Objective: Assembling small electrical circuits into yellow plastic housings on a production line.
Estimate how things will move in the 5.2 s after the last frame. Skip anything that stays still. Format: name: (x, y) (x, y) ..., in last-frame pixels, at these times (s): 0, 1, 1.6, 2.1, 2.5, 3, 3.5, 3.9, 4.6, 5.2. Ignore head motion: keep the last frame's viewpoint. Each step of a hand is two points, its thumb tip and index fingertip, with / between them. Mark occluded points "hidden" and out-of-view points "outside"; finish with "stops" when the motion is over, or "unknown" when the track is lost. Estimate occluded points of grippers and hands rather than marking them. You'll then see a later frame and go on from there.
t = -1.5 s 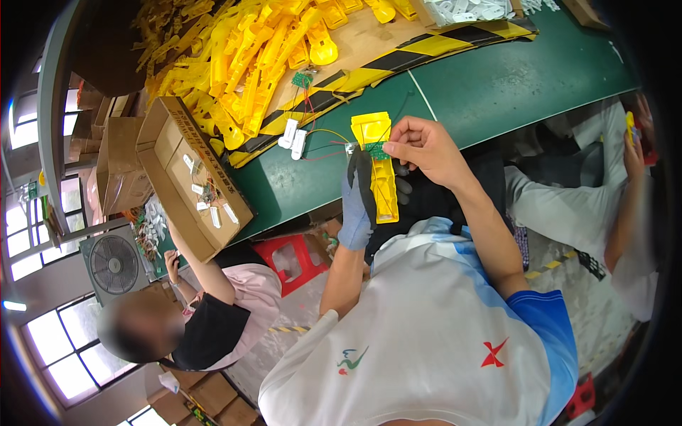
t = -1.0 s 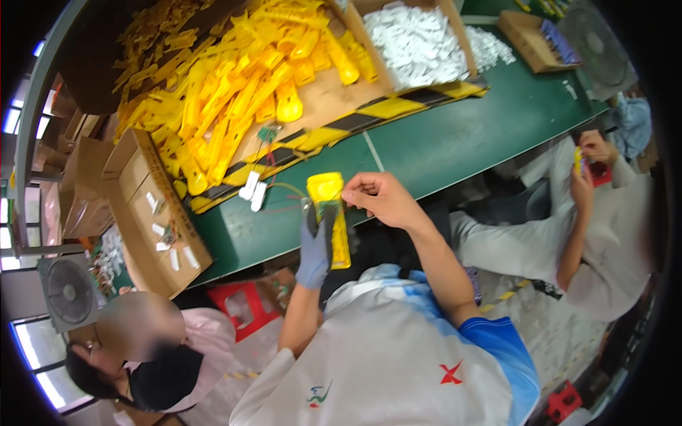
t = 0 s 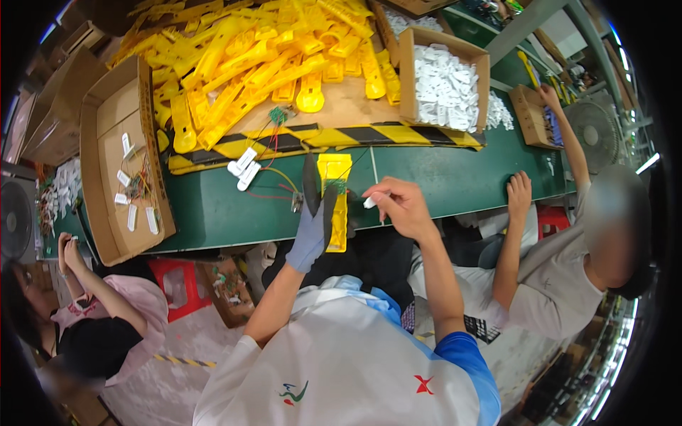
yellow plastic housing: (336, 202) (323, 210) (325, 207) (333, 204) (343, 200) (352, 203) (405, 221) (500, 172) (548, 223) (548, 223)
green circuit board with wires and white module: (336, 186) (329, 196) (331, 196) (340, 195) (348, 190) (354, 195) (402, 218) (500, 171) (527, 186) hidden
small white plastic piece: (370, 202) (370, 201) (364, 194) (362, 194) (357, 195) (348, 200) hidden hidden hidden hidden
yellow plastic housing: hidden hidden hidden hidden hidden hidden hidden (267, 84) (232, 246) (307, 325)
green circuit board with wires and white module: (272, 184) (272, 184) (272, 184) (272, 184) (272, 184) (272, 184) (272, 184) (272, 184) (276, 195) (342, 206)
left hand: (331, 189)/(339, 187) (342, 199)/(340, 175) (347, 201)/(345, 178) (348, 205)/(347, 183) (351, 203)/(350, 187) (339, 204)/(339, 192) (371, 246)/(375, 209) (316, 76)/(297, 49) (223, 232)/(190, 211) (311, 331)/(312, 297)
right hand: (374, 196)/(367, 195) (359, 204)/(358, 198) (358, 208)/(360, 177) (361, 207)/(358, 183) (356, 210)/(355, 186) (353, 211)/(353, 189) (386, 249)/(386, 198) (488, 176)/(505, 168) (290, 218)/(289, 196) (325, 231)/(319, 208)

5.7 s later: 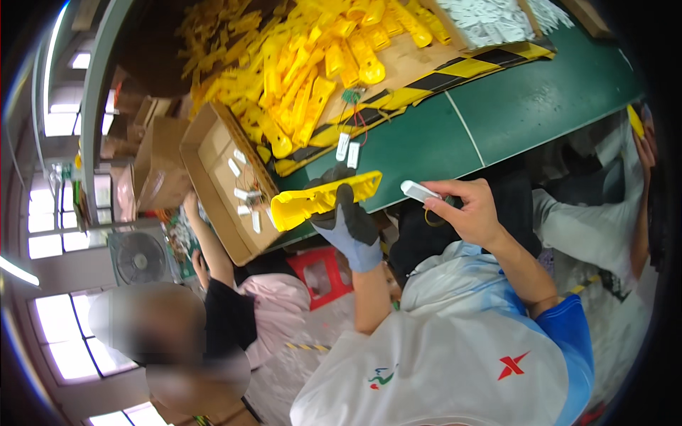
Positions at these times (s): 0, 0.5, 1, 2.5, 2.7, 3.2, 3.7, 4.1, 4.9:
yellow plastic housing: (326, 199) (385, 165) (405, 166) (406, 168) (390, 170) (390, 166) (398, 163) (399, 162) (407, 163)
green circuit board with wires and white module: (433, 202) (437, 182) (448, 224) (428, 177) (421, 172) (414, 159) (420, 158) (418, 160) (428, 161)
left hand: (349, 187)/(329, 174) (370, 174)/(373, 143) (391, 147)/(414, 127) (427, 181)/(412, 162) (409, 175)/(388, 160) (404, 160)/(385, 147) (415, 160)/(399, 142) (420, 163)/(403, 140) (414, 149)/(408, 140)
right hand: (430, 203)/(424, 184) (435, 180)/(439, 135) (451, 174)/(432, 131) (421, 144)/(451, 182) (428, 139)/(443, 183) (430, 157)/(426, 151) (438, 158)/(434, 149) (437, 163)/(437, 155) (444, 159)/(442, 153)

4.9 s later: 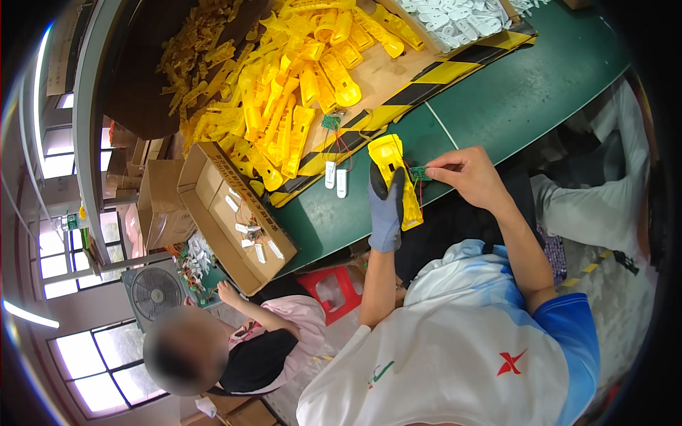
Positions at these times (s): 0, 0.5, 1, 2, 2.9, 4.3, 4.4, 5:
yellow plastic housing: (396, 181) (398, 179) (396, 180) (374, 184) (378, 186) (384, 190) (384, 189) (361, 200)
green circuit board with wires and white module: (419, 174) (398, 167) (395, 167) (368, 172) (368, 171) (377, 174) (379, 174) (357, 191)
small white plastic piece: hidden hidden hidden hidden hidden (480, 15) (472, 19) (416, 152)
left hand: (401, 167)/(395, 157) (371, 160)/(400, 159) (391, 168)/(398, 158) (377, 172)/(386, 157) (389, 165)/(394, 162) (392, 167)/(381, 149) (395, 166)/(383, 147) (402, 171)/(387, 150)
right hand: (433, 173)/(431, 167) (412, 164)/(409, 160) (409, 162)/(412, 164) (399, 170)/(408, 173) (400, 162)/(408, 167) (468, 21)/(472, 18) (467, 28)/(470, 27) (421, 162)/(418, 152)

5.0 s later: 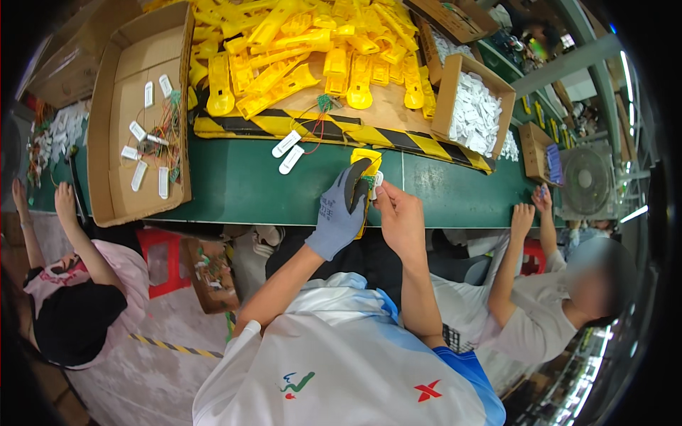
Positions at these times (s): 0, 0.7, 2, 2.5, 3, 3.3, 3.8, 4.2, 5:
yellow plastic housing: (363, 192) (361, 188) (352, 192) (355, 192) (433, 202) (500, 190) (534, 242) stops
green circuit board with wires and white module: (369, 182) (355, 178) (369, 173) (377, 176) (451, 199) (509, 190) (524, 197) hidden hidden
green circuit board with wires and white module: (307, 124) (307, 124) (307, 124) (307, 124) (307, 124) (296, 126) (289, 87) (356, 122) (370, 203)
left hand: (363, 187)/(362, 163) (363, 187)/(363, 161) (358, 187)/(353, 175) (360, 188)/(355, 176) (375, 215)/(374, 176) (279, 154)/(268, 133) (280, 80)/(274, 61) (360, 116)/(356, 92) (287, 98)/(298, 88)
right hand: (380, 191)/(377, 181) (376, 186)/(373, 180) (363, 197)/(363, 175) (367, 198)/(366, 178) (438, 224)/(443, 203) (496, 196)/(510, 193) (406, 163)/(411, 152) (363, 136)/(377, 112) (381, 196)/(363, 201)

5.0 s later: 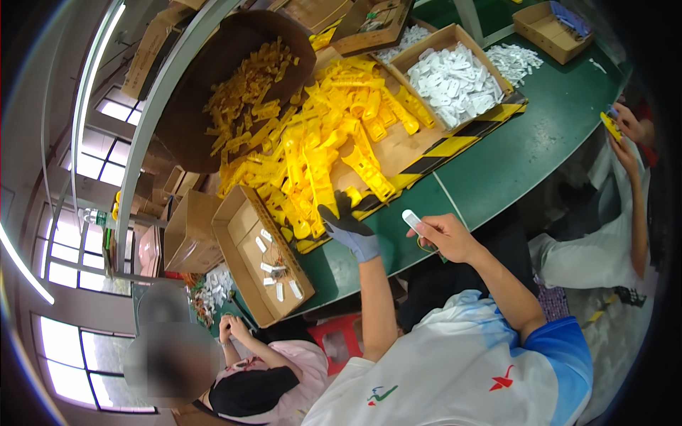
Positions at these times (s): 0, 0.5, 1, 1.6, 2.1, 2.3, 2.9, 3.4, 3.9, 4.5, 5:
green circuit board with wires and white module: (423, 234) (424, 245) (441, 225) (434, 232) (432, 233) (437, 237) (449, 255) (450, 249) (446, 248) (423, 239) (414, 228)
yellow plastic housing: (323, 185) (382, 192) (399, 219) (394, 224) (373, 220) (375, 220) (388, 216) (361, 224) (374, 228) (405, 225) (406, 230)
left hand: (323, 208)/(329, 195) (394, 224)/(394, 199) (416, 226)/(421, 204) (403, 232)/(423, 215) (394, 221)/(387, 214) (396, 226)/(382, 217) (408, 229)/(380, 214) (376, 228)/(354, 220) (379, 229)/(364, 222) (408, 241)/(391, 211) (406, 228)/(396, 213)
right hand: (418, 227)/(413, 238) (422, 235)/(431, 254) (434, 221)/(444, 231) (424, 233)/(436, 213) (432, 244)/(429, 218) (438, 253)/(430, 227) (454, 272)/(449, 247) (455, 258)/(455, 239) (441, 261)/(448, 236) (428, 230)/(428, 228) (421, 225)/(419, 223)

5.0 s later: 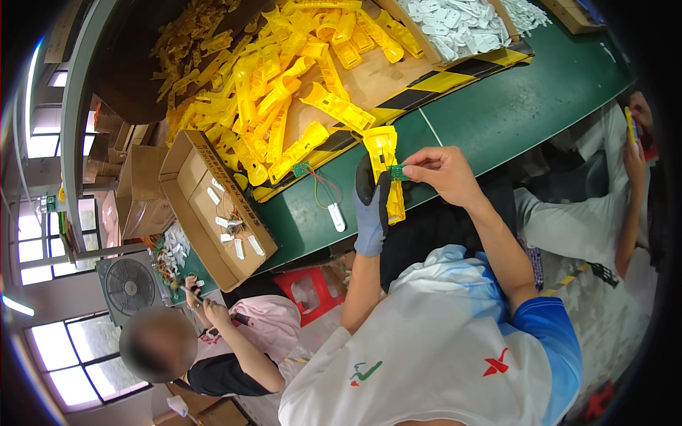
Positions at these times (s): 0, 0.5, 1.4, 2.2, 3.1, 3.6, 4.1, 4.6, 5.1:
green circuit board with wires and white module: (396, 173) (389, 163) (385, 162) (387, 169) (384, 170) (399, 164) (411, 157) (414, 155) (419, 158)
yellow plastic housing: (388, 175) (389, 174) (387, 176) (387, 181) (389, 180) (400, 177) (412, 169) (416, 167) (417, 172)
small white plastic piece: hidden hidden hidden hidden (477, 36) (412, 160) (422, 153) (425, 152) (425, 158)
left hand: (387, 173)/(375, 153) (372, 171)/(377, 154) (378, 168)/(385, 164) (381, 177)/(370, 164) (384, 171)/(361, 151) (398, 174)/(381, 148) (411, 165)/(396, 140) (415, 163)/(407, 146) (418, 169)/(413, 154)
right hand: (408, 171)/(404, 167) (400, 159)/(399, 155) (401, 164)/(400, 163) (399, 172)/(402, 172) (470, 41)/(476, 35) (418, 166)/(414, 159) (427, 164)/(424, 150) (428, 168)/(420, 146) (428, 171)/(418, 148)

